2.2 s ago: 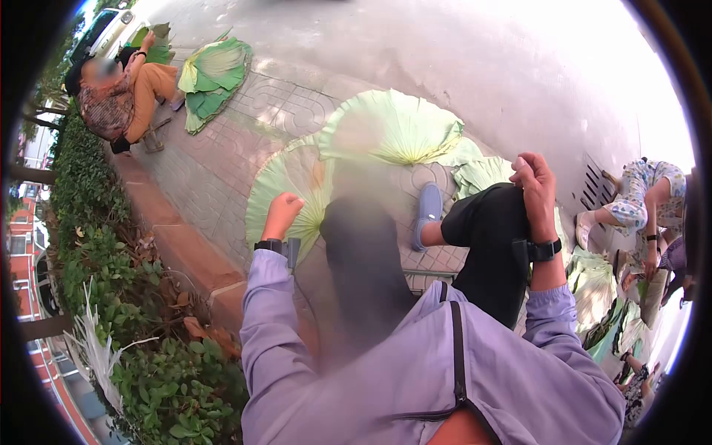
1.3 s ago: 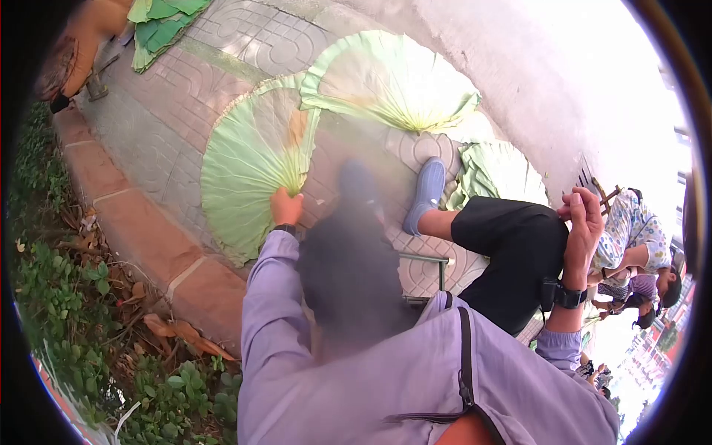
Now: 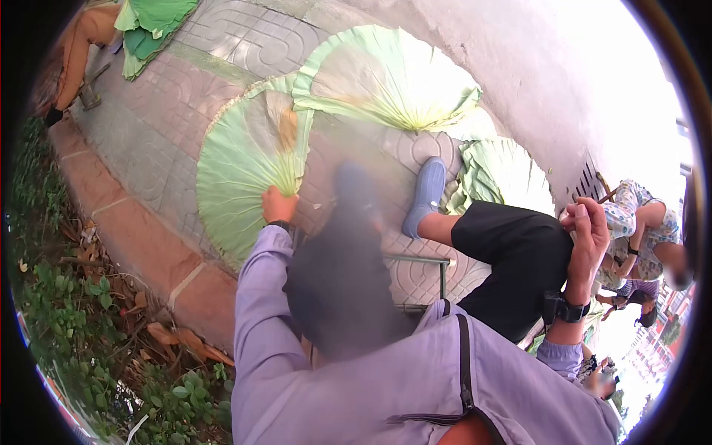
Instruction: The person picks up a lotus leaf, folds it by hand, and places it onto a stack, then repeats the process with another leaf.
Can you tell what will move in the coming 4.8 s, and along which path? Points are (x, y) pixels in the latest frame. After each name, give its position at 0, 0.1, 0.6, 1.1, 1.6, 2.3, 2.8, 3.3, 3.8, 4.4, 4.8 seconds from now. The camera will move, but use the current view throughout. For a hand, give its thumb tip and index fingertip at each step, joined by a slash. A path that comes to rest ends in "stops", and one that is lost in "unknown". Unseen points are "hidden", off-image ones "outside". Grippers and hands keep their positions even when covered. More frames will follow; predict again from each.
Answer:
green lotus leaf with orange-brown patch: (250, 159) (252, 153) (252, 156) (252, 158) (250, 161) (229, 163) (174, 268) (648, 340) (653, 281) (614, 362) (617, 373)
left hand: (296, 198)/(276, 191) (297, 198)/(275, 190) (286, 202)/(271, 189) (285, 206)/(278, 205) (279, 205)/(283, 204) (247, 191)/(255, 189) (187, 167)/(196, 157) (497, 108)/(502, 96) (494, 112)/(494, 91) (474, 119)/(475, 104) (506, 142)/(498, 120)
right hand: (583, 207)/(579, 199) (582, 204)/(578, 196) (580, 198)/(575, 191) (578, 196)/(574, 189) (577, 197)/(573, 190) (578, 205)/(576, 200) (582, 221)/(579, 219) (584, 227)/(580, 222) (579, 219)/(576, 216) stops

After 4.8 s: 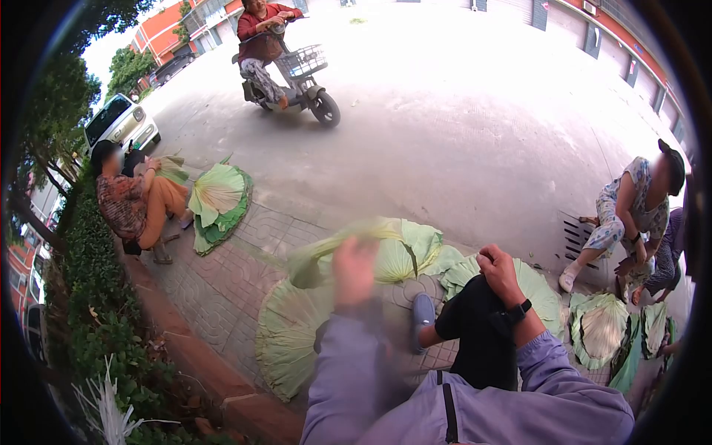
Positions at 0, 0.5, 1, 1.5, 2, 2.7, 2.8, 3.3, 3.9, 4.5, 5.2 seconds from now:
green lotus leaf with orange-brown patch: (337, 243) (343, 241) (339, 237) (356, 230) (361, 231) (386, 241) (385, 245) (402, 229) (381, 206) (388, 247) (389, 249)
left hand: (365, 242)/(364, 237) (367, 239)/(368, 234) (360, 239)/(363, 230) (361, 239)/(373, 236) (381, 245)/(392, 231) (405, 254)/(406, 263) (412, 260)/(410, 268) (427, 294)/(421, 286) (423, 300)/(418, 289) (418, 305)/(414, 293) (412, 305)/(409, 293)
right hand: (480, 257)/(482, 257) (479, 256)/(480, 256) (406, 271)/(401, 282) (406, 247)/(388, 261) (421, 230)/(395, 239) (423, 237)/(420, 239) (424, 232)/(422, 234) (416, 215)/(416, 214) (393, 216)/(392, 216) (400, 269)/(398, 271) (411, 247)/(413, 250)

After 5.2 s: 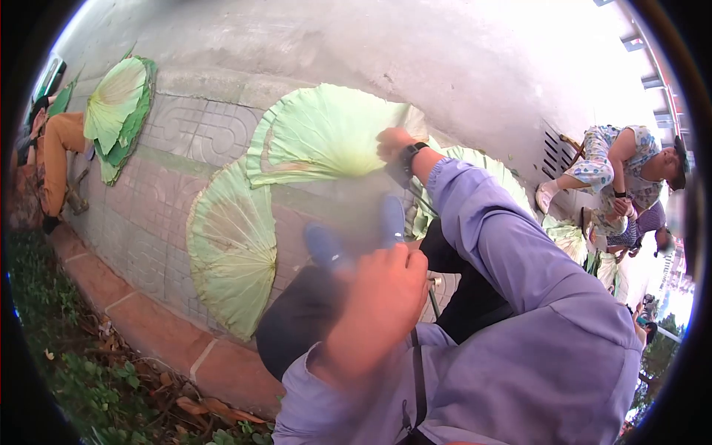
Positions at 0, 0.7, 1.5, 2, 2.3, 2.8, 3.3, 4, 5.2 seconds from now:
left hand: (420, 284)/(417, 264) (440, 270)/(433, 257) (421, 253)/(409, 239) (431, 246)/(416, 232) (422, 248)/(414, 232) (422, 224)/(411, 208) (405, 220)/(395, 197) (293, 311)/(291, 310) (315, 298)/(315, 296)
right hand: (379, 134)/(381, 138) (432, 81)/(428, 83) (537, 200)/(532, 188) (530, 202)/(527, 197) (529, 201)/(527, 197) (528, 201)/(526, 194) (522, 202)/(521, 193) (520, 204)/(518, 195) (514, 196)/(510, 191)

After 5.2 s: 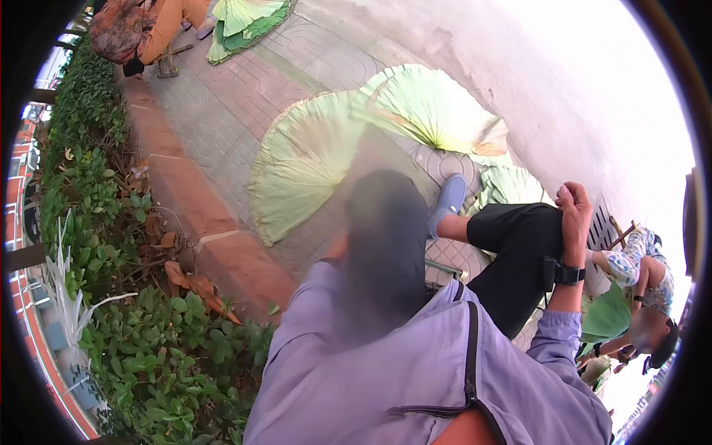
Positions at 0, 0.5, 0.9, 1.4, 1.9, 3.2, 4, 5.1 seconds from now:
green lotus leaf with dry ragged edge: (300, 161) (300, 161) (300, 161) (305, 150) (289, 142) (463, 47) (481, 65) (457, 59)
left hand: (354, 234)/(354, 234) (340, 193)/(327, 184) (340, 190)/(328, 168) (323, 179)/(321, 169) (259, 153)/(262, 148) (465, 64)/(468, 56) (473, 75)/(476, 68) (462, 58)/(461, 52)
right hand: (564, 187)/(562, 186) (564, 178)/(561, 176) (560, 173)/(558, 172) (559, 173)/(558, 171) (564, 180)/(561, 179) (575, 203)/(573, 202) (570, 198)/(568, 198) (569, 195)/(567, 194)

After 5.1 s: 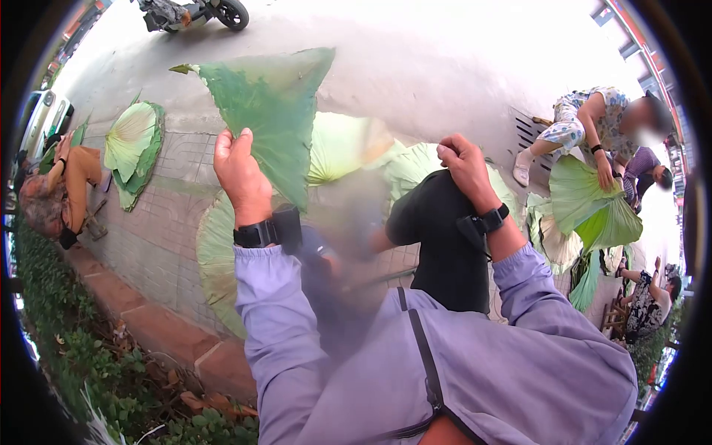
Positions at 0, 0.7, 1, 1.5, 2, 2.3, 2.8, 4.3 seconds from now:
green lotus leaf with dry ragged edge: (270, 115) (268, 102) (273, 100) (283, 83) (292, 159) (295, 178) (301, 166) (247, 116)
left hand: (249, 129)/(245, 125) (253, 132)/(252, 121) (257, 131)/(256, 117) (281, 136)/(278, 121) (328, 157)/(327, 155) (338, 166)/(340, 158) (344, 163)/(340, 155) (309, 130)/(326, 130)
right hand: (442, 148)/(441, 148) (442, 150)/(442, 149) (441, 148)/(442, 147) (356, 150)/(351, 150) (339, 138)/(337, 155) (350, 145)/(335, 158) (367, 140)/(355, 146) (366, 123)/(354, 126)

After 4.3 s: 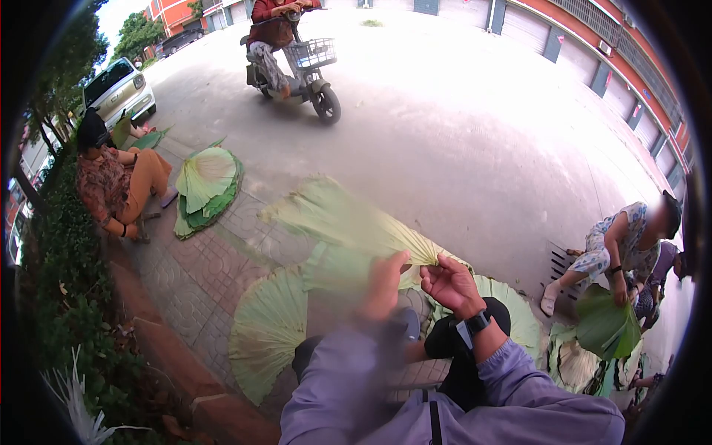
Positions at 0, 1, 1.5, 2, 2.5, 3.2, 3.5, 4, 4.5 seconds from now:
green lotus leaf with dry ragged edge: (362, 226) (377, 212) (375, 209) (376, 251) (374, 257) (350, 260) stops
left hand: (404, 251)/(414, 255) (408, 260)/(404, 250) (403, 276)/(401, 257) (400, 280)/(397, 264) (400, 286)/(401, 264) (413, 272)/(410, 262) (410, 267)/(408, 260) (409, 256)/(407, 252) (409, 256)/(407, 252)
right hand: (443, 255)/(432, 256) (418, 222)/(418, 223) (387, 228)/(387, 229) (374, 278)/(373, 276) (375, 288)/(373, 287) (387, 227)/(384, 231) (445, 216)/(441, 216) (503, 272)/(500, 269) (480, 285)/(482, 277)

